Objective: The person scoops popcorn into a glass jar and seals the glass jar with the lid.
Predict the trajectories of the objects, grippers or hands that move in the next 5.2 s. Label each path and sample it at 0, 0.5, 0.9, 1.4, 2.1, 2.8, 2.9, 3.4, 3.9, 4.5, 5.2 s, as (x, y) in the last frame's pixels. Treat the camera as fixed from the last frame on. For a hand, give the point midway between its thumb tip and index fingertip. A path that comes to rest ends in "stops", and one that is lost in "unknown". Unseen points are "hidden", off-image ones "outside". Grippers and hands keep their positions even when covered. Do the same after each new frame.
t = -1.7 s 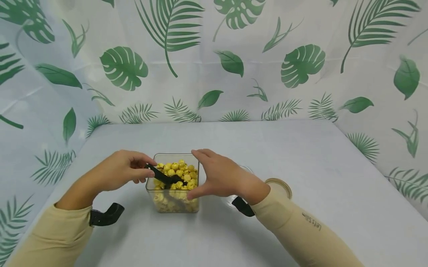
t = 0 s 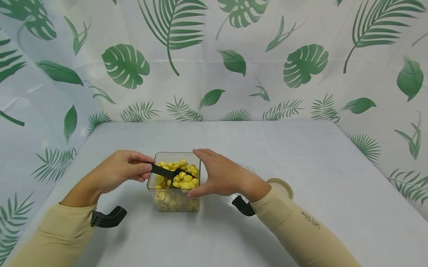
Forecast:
black plastic scoop: (173, 175) (167, 169) (164, 166) (163, 165) (161, 162) (167, 157) (169, 156) (180, 151) (191, 150) (201, 152) (206, 154)
left hand: (161, 164) (154, 160) (150, 160) (149, 159) (145, 156) (152, 152) (153, 151) (165, 145) (175, 144) (186, 144) (192, 146)

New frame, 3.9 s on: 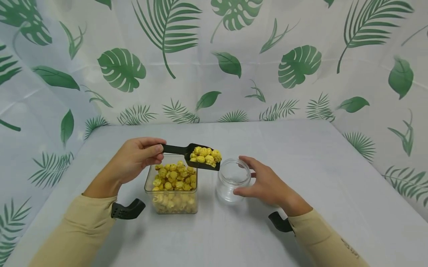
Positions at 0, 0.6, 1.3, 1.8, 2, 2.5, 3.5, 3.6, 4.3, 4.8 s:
black plastic scoop: (187, 151) (198, 153) (202, 155) (204, 155) (204, 155) (204, 155) (186, 152) (182, 154) (150, 153) (148, 151)
left hand: (172, 145) (182, 146) (188, 147) (191, 147) (191, 147) (191, 147) (172, 144) (166, 145) (135, 142) (139, 135)
right hand: (243, 173) (243, 173) (243, 173) (244, 173) (244, 173) (244, 173) (241, 168) (238, 166) (201, 168) (196, 170)

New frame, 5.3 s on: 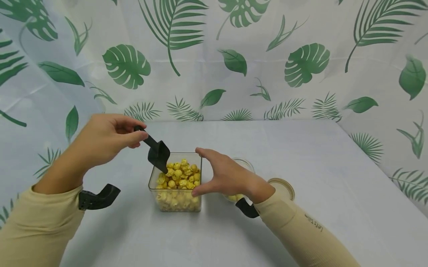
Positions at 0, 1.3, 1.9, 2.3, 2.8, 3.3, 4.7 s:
black plastic scoop: (155, 148) (173, 172) (173, 174) (172, 171) (173, 172) (170, 165) (170, 162)
left hand: (156, 133) (168, 156) (168, 162) (166, 159) (164, 160) (158, 158) (157, 157)

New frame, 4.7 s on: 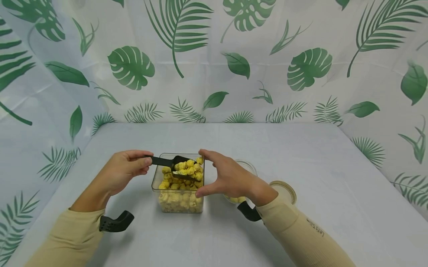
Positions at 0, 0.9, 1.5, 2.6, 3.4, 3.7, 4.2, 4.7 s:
black plastic scoop: (173, 163) (170, 164) (172, 172) (164, 160) (165, 151) (174, 149) (192, 147) (206, 150)
left hand: (161, 157) (158, 157) (159, 164) (151, 156) (152, 148) (161, 145) (177, 142) (192, 143)

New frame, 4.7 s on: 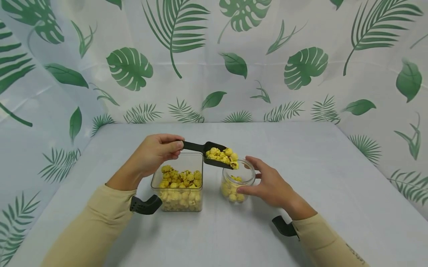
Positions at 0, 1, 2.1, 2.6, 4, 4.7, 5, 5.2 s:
black plastic scoop: (204, 149) (212, 153) (214, 153) (212, 152) (161, 153) (162, 161) (169, 164) (175, 167)
left hand: (190, 142) (202, 144) (204, 143) (201, 142) (152, 140) (162, 145) (172, 149) (180, 152)
right hand: (247, 172) (248, 173) (248, 173) (249, 173) (218, 165) (202, 170) (202, 169) unknown

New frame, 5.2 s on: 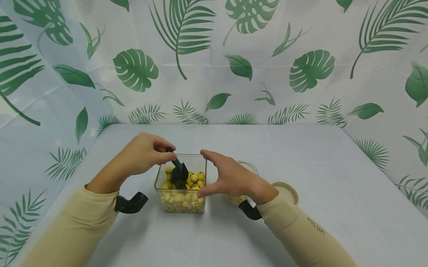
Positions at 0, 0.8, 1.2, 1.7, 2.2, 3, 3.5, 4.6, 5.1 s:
black plastic scoop: (179, 168) (180, 172) (180, 171) (180, 170) (182, 171) (182, 177) (182, 177) (184, 176) (181, 168)
left hand: (184, 153) (186, 160) (184, 158) (182, 154) (184, 156) (179, 165) (182, 164) (183, 164) (174, 156)

